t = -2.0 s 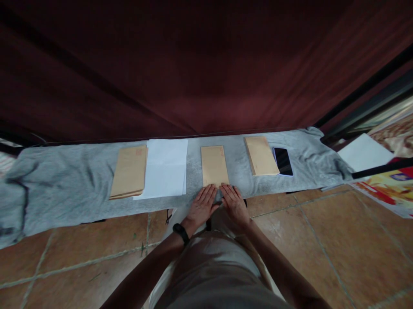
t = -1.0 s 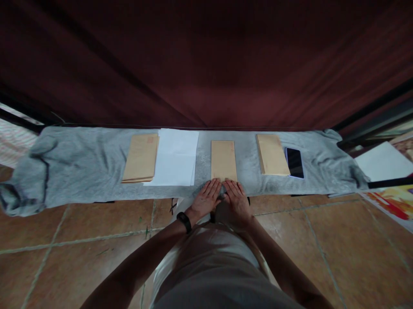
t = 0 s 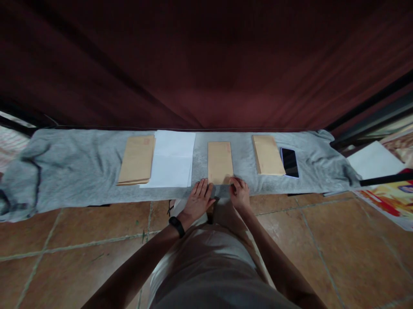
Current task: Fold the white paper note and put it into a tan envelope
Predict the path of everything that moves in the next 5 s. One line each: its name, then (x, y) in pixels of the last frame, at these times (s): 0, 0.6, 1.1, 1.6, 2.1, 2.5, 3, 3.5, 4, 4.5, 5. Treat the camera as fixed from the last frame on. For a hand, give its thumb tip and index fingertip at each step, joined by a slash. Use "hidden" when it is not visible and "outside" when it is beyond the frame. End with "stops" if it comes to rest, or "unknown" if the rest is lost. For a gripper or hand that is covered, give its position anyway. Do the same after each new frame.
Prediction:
tan envelope: (220, 162) (218, 160) (221, 154) (218, 155) (218, 159) (220, 161) (226, 169) (227, 169) (220, 160) stops
left hand: (214, 200)/(212, 185) (215, 200)/(213, 185) (213, 188)/(212, 175) (217, 177)/(217, 178) (217, 179)/(216, 177) (217, 181)/(215, 177) (217, 188)/(218, 184) (220, 189)/(218, 185) (219, 178)/(215, 174) (210, 178)/(210, 168) (219, 194)/(221, 183)
right hand: (232, 187)/(230, 179) (228, 180)/(229, 175) (230, 177)/(232, 174) (229, 177)/(231, 174) (228, 176)/(230, 175) (229, 174)/(230, 176) (237, 164)/(236, 167) (239, 157)/(240, 158) (234, 172)/(233, 166) (222, 191)/(220, 179) (223, 192)/(220, 181)

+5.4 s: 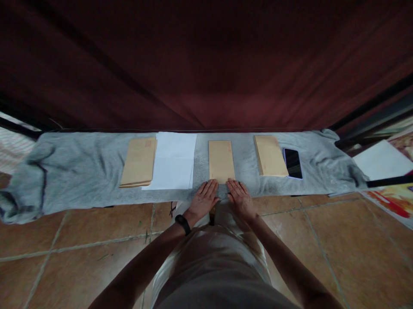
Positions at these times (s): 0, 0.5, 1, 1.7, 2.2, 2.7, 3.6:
tan envelope: (221, 161) (221, 161) (221, 161) (221, 161) (221, 161) (221, 160) (234, 158)
left hand: (218, 198)/(220, 185) (220, 199)/(220, 184) (215, 200)/(217, 184) (213, 199)/(213, 184) (212, 197)/(212, 184) (214, 198)/(213, 183) (237, 182)/(237, 178)
right hand: (229, 196)/(226, 183) (226, 196)/(224, 182) (225, 196)/(222, 183) (233, 195)/(230, 183) (236, 183)/(234, 179) (229, 179)/(234, 176) (250, 179)/(250, 179)

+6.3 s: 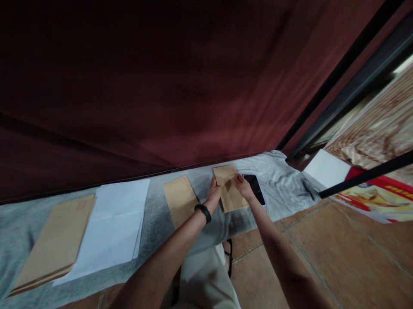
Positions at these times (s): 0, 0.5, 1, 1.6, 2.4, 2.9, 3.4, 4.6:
tan envelope: (181, 200) (181, 200) (181, 200) (181, 200) (182, 202) (183, 203) (186, 203) (230, 186)
right hand: (235, 178)/(233, 179) (235, 182)/(235, 178) (249, 198)/(247, 192) (248, 210)/(247, 202) (228, 222)/(226, 215) (202, 217)/(203, 220) (199, 219)/(204, 219) (246, 203)/(248, 203)

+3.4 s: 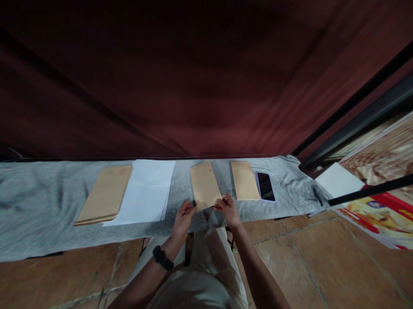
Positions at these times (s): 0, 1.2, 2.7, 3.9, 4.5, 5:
tan envelope: (205, 185) (245, 178) stops
white paper sheet: (146, 191) (146, 191) (146, 191) (146, 191) (150, 192) (193, 199)
left hand: (196, 208)/(192, 202) (238, 196)/(239, 190) (228, 201)/(231, 194) (155, 222)/(156, 213) (161, 219)/(165, 216) (212, 229)/(211, 229)
right hand: (217, 199)/(220, 201) (259, 194)/(259, 195) (260, 198)/(262, 196) (209, 208)/(206, 205) (209, 207)/(206, 205) (210, 201)/(211, 204)

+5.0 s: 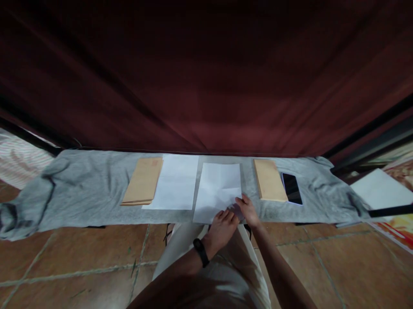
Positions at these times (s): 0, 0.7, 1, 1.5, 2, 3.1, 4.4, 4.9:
white paper sheet: (218, 192) (222, 183) stops
left hand: (236, 223)/(236, 223) (212, 211)/(217, 206) (215, 210)/(217, 202) (219, 196)/(219, 185) (215, 195)/(211, 183) (202, 183)/(202, 177) (214, 184)/(210, 174) (220, 173)/(218, 165)
right hand: (235, 196)/(234, 199) (238, 189)/(237, 191) (240, 190)/(240, 181) (223, 195)/(222, 185) (233, 196)/(234, 185) (234, 197)/(234, 186) (230, 179)/(231, 171) (223, 171)/(222, 165)

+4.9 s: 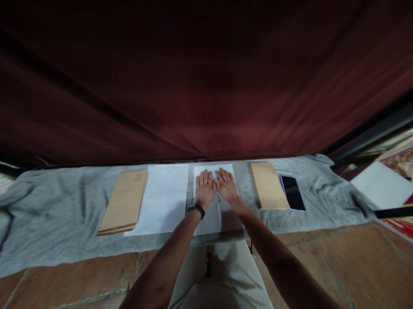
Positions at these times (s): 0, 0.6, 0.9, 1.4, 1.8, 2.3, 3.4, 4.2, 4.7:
white paper sheet: (215, 196) (215, 196) (215, 196) (215, 196) (215, 196) (215, 196) (215, 196) (215, 208) (218, 215)
left hand: (213, 182)/(211, 173) (208, 183)/(204, 174) (215, 208)/(214, 195) (209, 218)/(205, 203) (225, 235)/(224, 218) (219, 242)/(221, 223) (207, 234)/(212, 222) (197, 246)/(210, 242) (191, 245)/(202, 228)
right hand: (217, 180)/(216, 172) (227, 180)/(228, 171) (222, 204)/(220, 192) (229, 208)/(229, 196) (225, 217)/(223, 205) (232, 222)/(229, 208) (241, 232)/(239, 215) (251, 233)/(242, 216) (246, 232)/(237, 223)

